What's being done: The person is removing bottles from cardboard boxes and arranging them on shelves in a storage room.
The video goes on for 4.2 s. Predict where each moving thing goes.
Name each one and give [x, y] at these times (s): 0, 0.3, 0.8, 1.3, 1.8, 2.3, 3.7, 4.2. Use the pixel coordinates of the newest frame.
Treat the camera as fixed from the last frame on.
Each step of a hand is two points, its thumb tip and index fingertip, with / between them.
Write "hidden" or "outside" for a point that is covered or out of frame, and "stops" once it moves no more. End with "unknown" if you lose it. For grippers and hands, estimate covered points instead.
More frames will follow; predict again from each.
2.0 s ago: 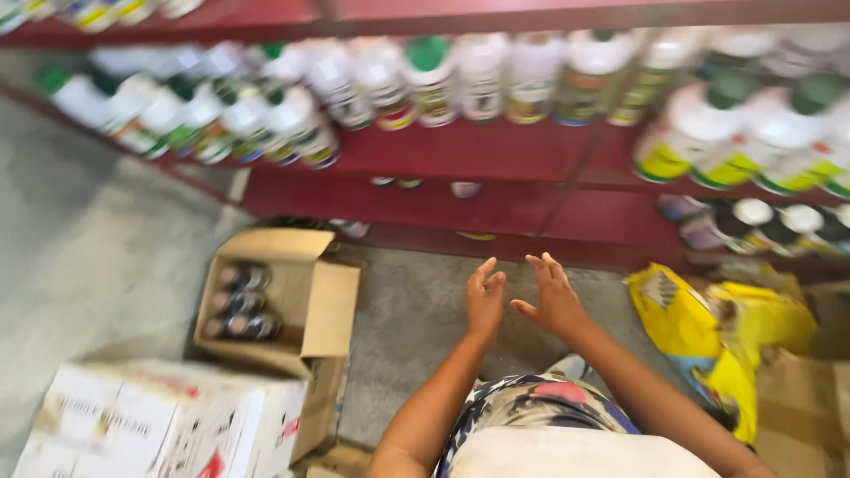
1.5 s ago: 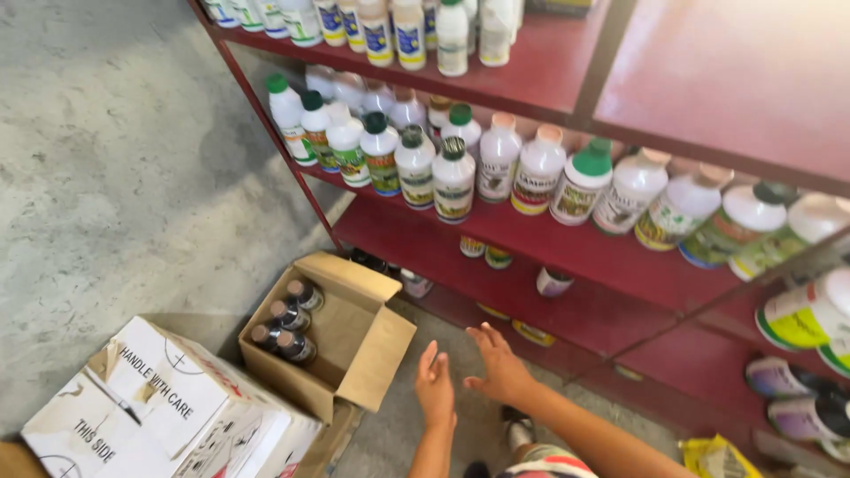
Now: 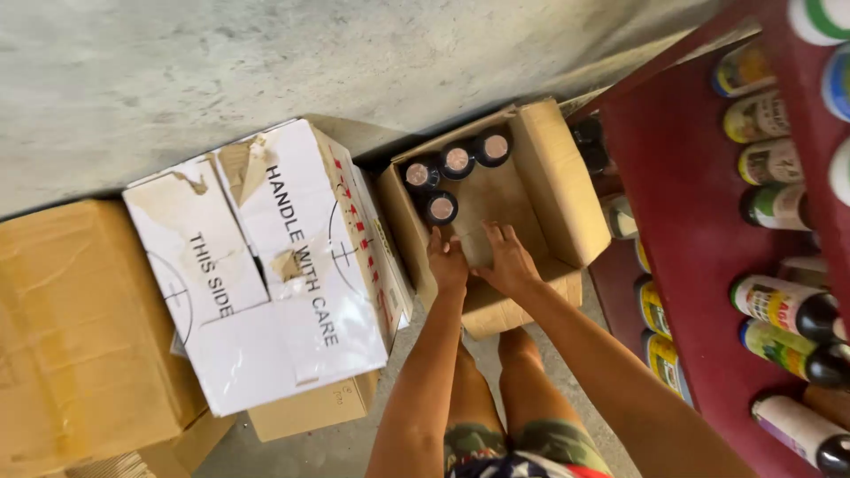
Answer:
dark bottle with pinkish cap: [441, 208] [441, 210] [475, 223] [563, 354] outside outside outside outside
left hand: [455, 239]/[437, 226] [442, 219]/[431, 204] [453, 243]/[442, 233] [530, 326]/[542, 334] outside outside outside outside
right hand: [475, 272]/[486, 219] [453, 235]/[448, 196] [480, 236]/[477, 213] [647, 458]/[678, 419] outside outside outside outside

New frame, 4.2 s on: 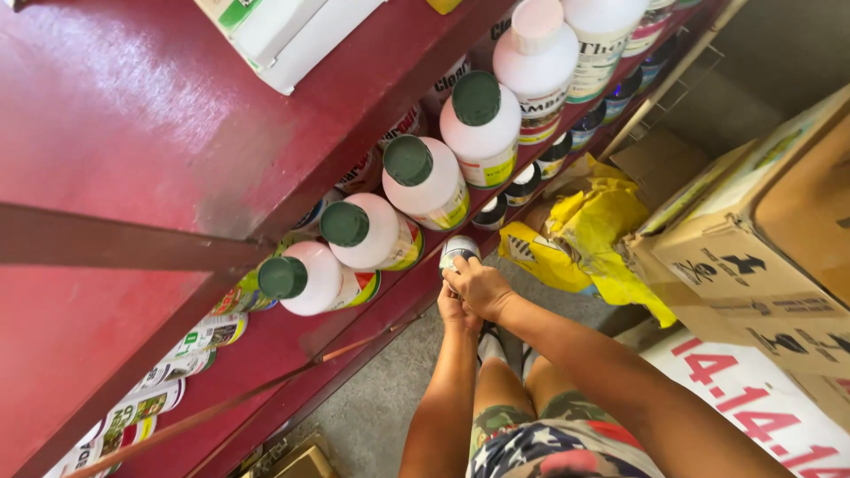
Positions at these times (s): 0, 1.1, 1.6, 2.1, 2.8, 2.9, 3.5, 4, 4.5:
left hand: [446, 276]/[459, 267] [468, 281]/[458, 275] [445, 358]/[428, 348] outside outside outside outside outside outside
right hand: [460, 292]/[447, 275] [487, 304]/[469, 268] [461, 405]/[434, 376] outside outside outside outside outside outside

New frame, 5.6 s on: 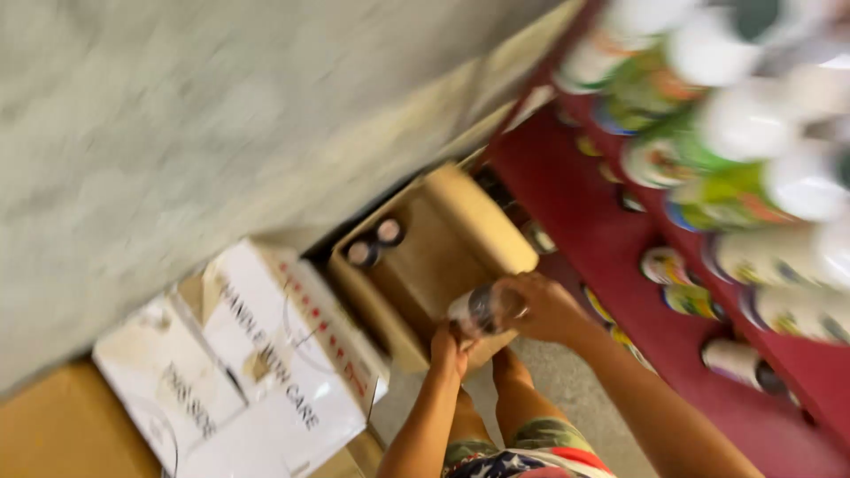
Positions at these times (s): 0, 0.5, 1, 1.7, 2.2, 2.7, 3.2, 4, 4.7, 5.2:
dark bottle with pinkish cap: [481, 309] [535, 384] outside outside outside outside outside outside stops
left hand: [446, 312]/[461, 310] [496, 363]/[515, 364] outside outside outside outside outside outside outside outside
right hand: [499, 320]/[497, 283] [613, 476]/[631, 434] outside outside outside outside outside outside outside outside

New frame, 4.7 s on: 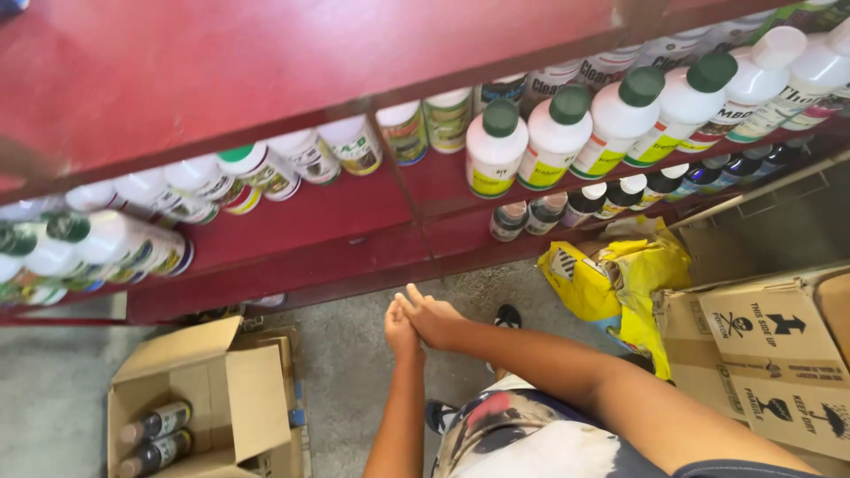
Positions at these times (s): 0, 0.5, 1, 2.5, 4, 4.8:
dark bottle with pinkish cap: [158, 422] [158, 422] [158, 422] [158, 422] [185, 399] [295, 379]
left hand: [400, 304]/[399, 299] [344, 399]/[342, 388] [296, 456]/[287, 451] [135, 444]/[139, 447] [176, 430]/[177, 425] [278, 378]/[299, 371]
right hand: [422, 331]/[399, 294] [372, 437]/[335, 398] outside/[268, 470] [120, 442]/[89, 434] [109, 420]/[99, 406] [251, 426]/[245, 389]

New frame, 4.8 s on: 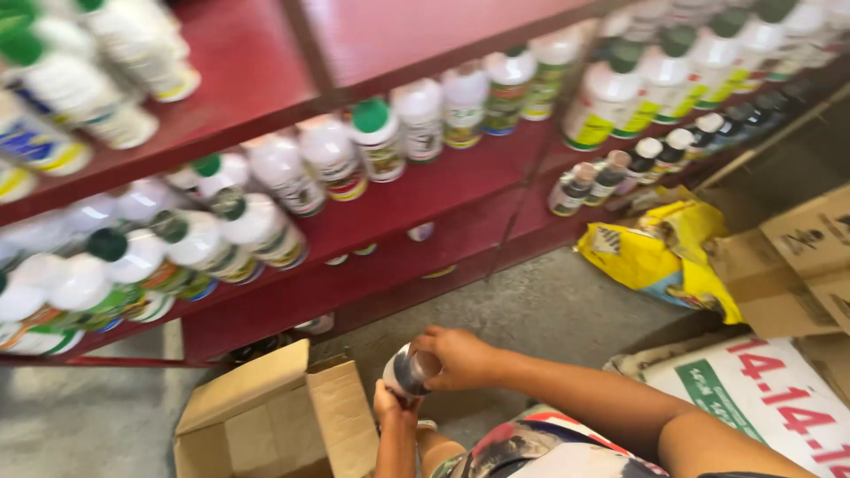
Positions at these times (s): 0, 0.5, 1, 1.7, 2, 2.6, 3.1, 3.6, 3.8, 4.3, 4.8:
dark bottle with pinkish cap: [409, 370] [601, 304] [666, 244] [657, 184] [665, 161] [647, 157] [635, 157] [614, 163] [613, 171] [622, 160] [621, 158]
left hand: [386, 377]/[403, 368] [549, 305]/[576, 298] [609, 243]/[626, 243] [638, 203]/[644, 209] [630, 168]/[612, 161] [602, 168]/[597, 172] [593, 167]/[588, 159] [599, 140]/[585, 131] [602, 135]/[586, 126] [580, 140]/[560, 134] [575, 147]/[553, 145]
right hand: [432, 386]/[414, 352] [671, 320]/[667, 270] [728, 235]/[730, 205] [687, 176]/[683, 157] [673, 169]/[668, 149] [649, 169]/[647, 150] [634, 172]/[632, 153] [615, 175]/[615, 163] [616, 180]/[623, 175] [612, 153]/[603, 141] [621, 154]/[611, 145]

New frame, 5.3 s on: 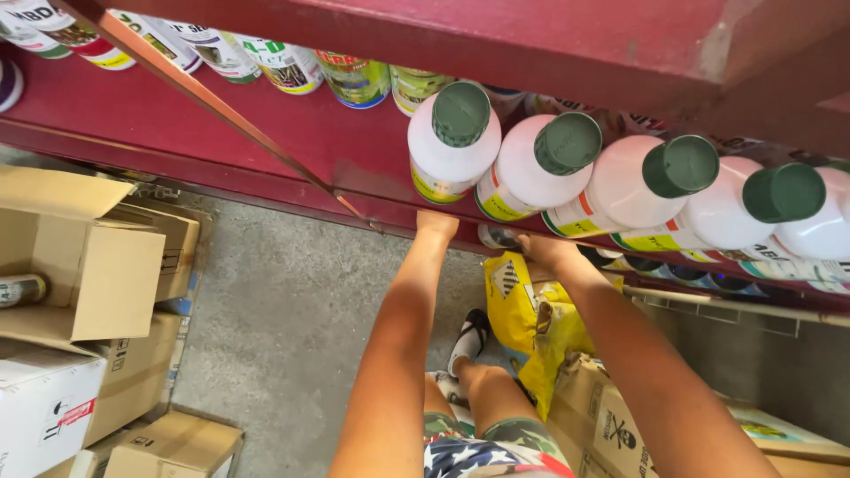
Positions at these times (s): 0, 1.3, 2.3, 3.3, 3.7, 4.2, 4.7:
dark bottle with pinkish cap: [499, 236] [464, 292] hidden hidden hidden hidden hidden
dark bottle with pinkish cap: [19, 289] [19, 289] [19, 289] [19, 289] [19, 289] [26, 279] [13, 271]
left hand: [458, 200]/[451, 184] [325, 319]/[276, 295] outside outside outside outside [22, 299]/[41, 295]
right hand: [512, 234]/[514, 213] [324, 342]/[282, 302] outside outside outside outside outside

